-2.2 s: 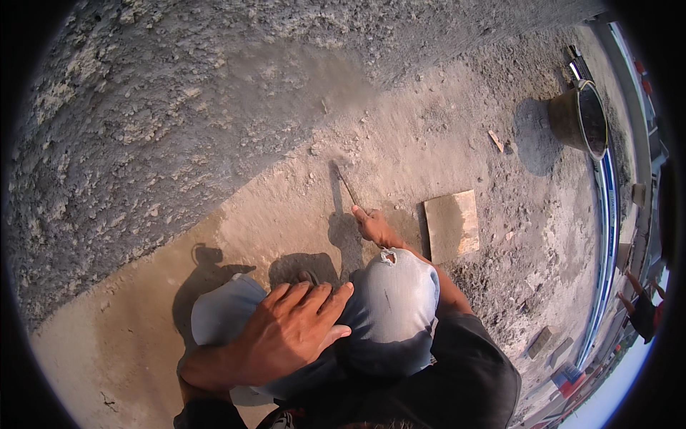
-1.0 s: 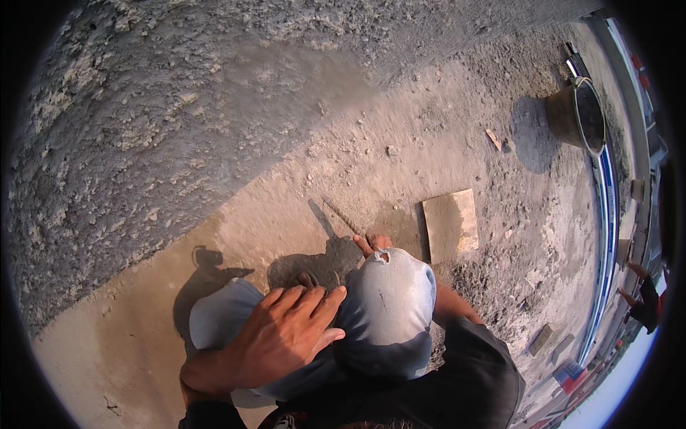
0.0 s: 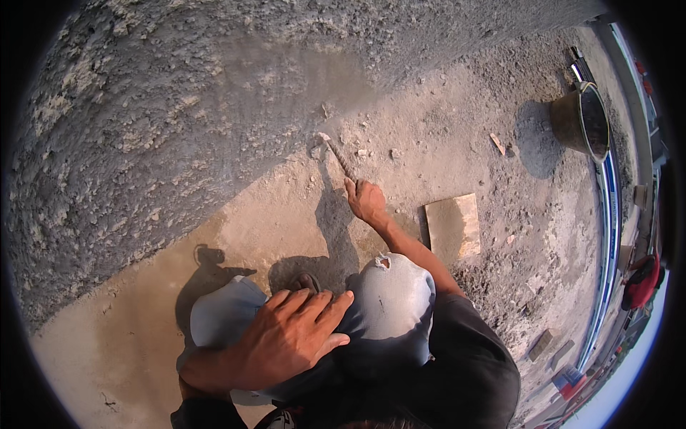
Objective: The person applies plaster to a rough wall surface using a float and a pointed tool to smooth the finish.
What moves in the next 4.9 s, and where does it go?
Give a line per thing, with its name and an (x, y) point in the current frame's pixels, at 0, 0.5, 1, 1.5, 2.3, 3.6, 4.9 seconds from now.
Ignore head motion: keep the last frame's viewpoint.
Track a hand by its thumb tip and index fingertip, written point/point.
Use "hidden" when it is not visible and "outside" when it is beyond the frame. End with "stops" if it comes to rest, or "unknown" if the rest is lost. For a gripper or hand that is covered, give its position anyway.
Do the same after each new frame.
steel rebar chisel: (346, 167) (359, 206) (333, 213) (342, 184) (335, 195) (319, 204) (324, 193)
right hand: (348, 181)/(359, 194) (361, 217)/(371, 227) (342, 224)/(359, 223) (339, 200)/(352, 206) (335, 203)/(348, 218) (331, 213)/(344, 222) (337, 196)/(348, 210)

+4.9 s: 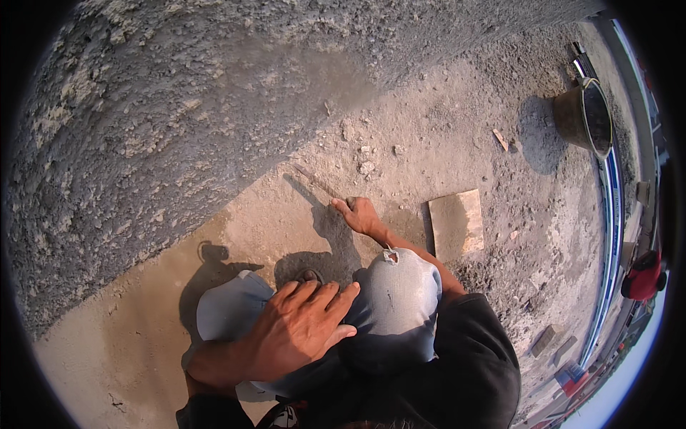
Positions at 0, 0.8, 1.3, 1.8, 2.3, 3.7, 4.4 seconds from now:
steel rebar chisel: (330, 192) (336, 189) (355, 168) (334, 189) (352, 176) (361, 162) (387, 172)
right hand: (342, 195)/(354, 208) (343, 199)/(354, 208) (359, 182)/(374, 195) (348, 192)/(363, 203) (355, 186)/(369, 198) (360, 170)/(373, 184) (380, 185)/(389, 201)

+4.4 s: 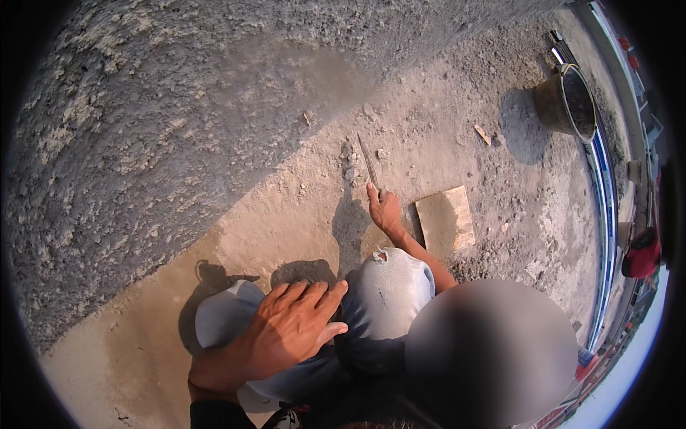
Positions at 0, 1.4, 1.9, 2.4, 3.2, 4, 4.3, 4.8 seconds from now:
steel rebar chisel: (372, 175) (357, 177) (310, 220) (342, 207) (321, 231) (320, 262) (323, 268) (326, 267)
square wooden board: (445, 221) (445, 221) (445, 221) (445, 221) (443, 219) (320, 190) (398, 179) (379, 160)
left hand: (344, 328)/(340, 284) (346, 327)/(343, 284) (352, 329)/(351, 287) (326, 261)/(306, 232) (328, 243)/(312, 238) (326, 273)/(311, 261) (329, 278)/(315, 263) (334, 276)/(321, 262)
right hand: (366, 188)/(376, 203) (358, 186)/(370, 201) (320, 228)/(336, 232) (352, 213)/(361, 235) (444, 226)/(476, 212) (327, 186)/(334, 190) (407, 180)/(408, 186) (385, 157)/(389, 166)

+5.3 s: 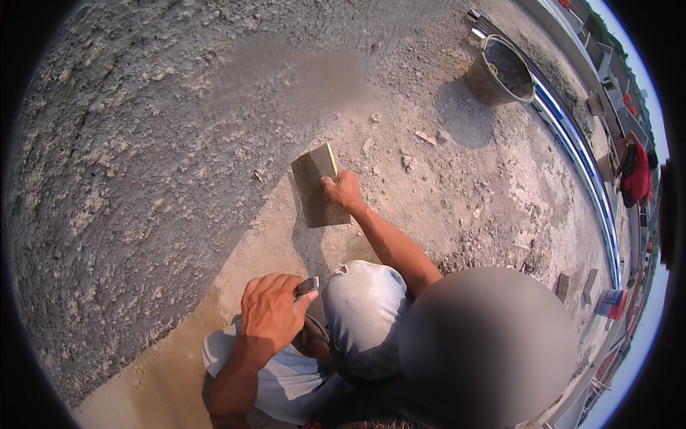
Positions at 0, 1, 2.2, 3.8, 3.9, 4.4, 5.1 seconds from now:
steel rebar chisel: (302, 289) (287, 296) (293, 282) (325, 216) (332, 209) (513, 239) (567, 175)
square wooden board: (318, 187) (493, 203) (399, 194) (492, 232) (512, 244) (494, 231) (389, 111)
left hand: (314, 293)/(296, 289) (299, 302)/(283, 302) (305, 293)/(289, 296) (342, 221)/(319, 232) (349, 215)/(320, 227) (520, 252)/(497, 244) (568, 182)/(553, 175)
right hand: (328, 177)/(339, 184) (497, 195)/(499, 203) (407, 188)/(409, 197) (496, 234)/(496, 242) (509, 241)/(509, 245) (486, 232)/(490, 235) (377, 134)/(379, 141)

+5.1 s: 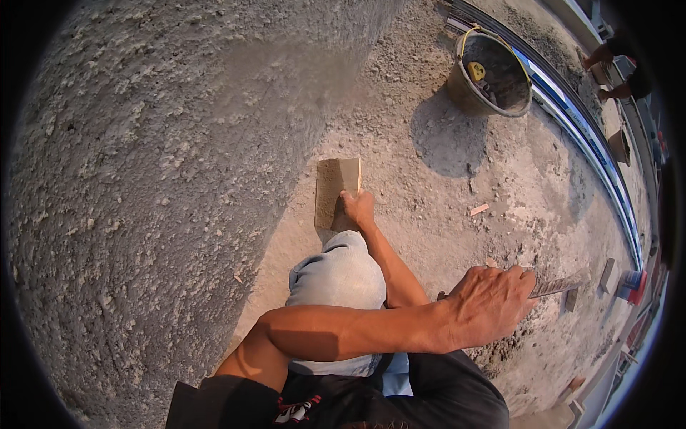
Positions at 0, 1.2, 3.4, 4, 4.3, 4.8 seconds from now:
steel rebar chisel: (533, 292) (532, 218) (540, 221) (540, 255) (536, 264) (539, 286)
square wooden board: (337, 193) (358, 146) (427, 167) (446, 172) (423, 194) (422, 208)
left hand: (530, 302)/(513, 291) (533, 233)/(507, 225) (538, 233)/(517, 226) (538, 266)/(521, 255) (536, 272)/(519, 261) (537, 291)/(521, 282)
right hand: (344, 192)/(349, 194) (368, 144)/(375, 149) (435, 162)/(439, 169) (445, 169)/(449, 176) (433, 193)/(438, 201) (430, 209)/(435, 214)

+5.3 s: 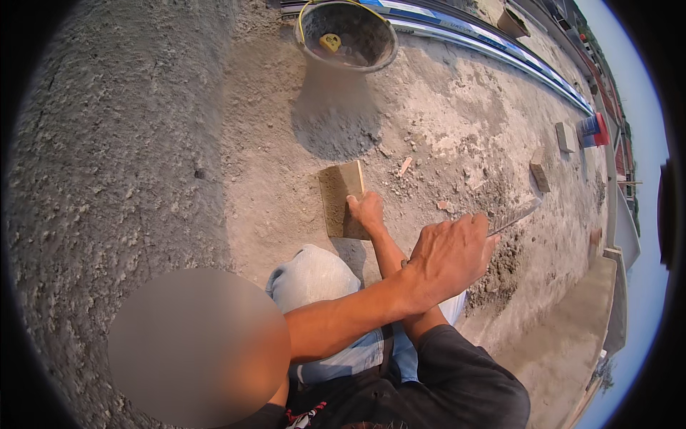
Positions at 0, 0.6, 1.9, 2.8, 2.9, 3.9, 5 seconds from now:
steel rebar chisel: (493, 230) (458, 186) (490, 217) (491, 260) (488, 260) (474, 229) (425, 193)
square wooden board: (343, 199) (352, 153) (364, 138) (441, 190) (392, 189) (484, 236) (464, 247)
left hand: (491, 237)/(468, 236) (466, 200)/(440, 204) (494, 226)/(471, 224) (491, 274)/(472, 268) (489, 273)/(471, 268) (476, 241)/(457, 249) (453, 155)/(431, 174)
right hand: (346, 196)/(358, 201) (348, 143)/(356, 146) (375, 135)/(385, 139) (439, 185)/(447, 190) (404, 187)/(412, 190) (482, 243)/(485, 245) (465, 257)/(468, 256)

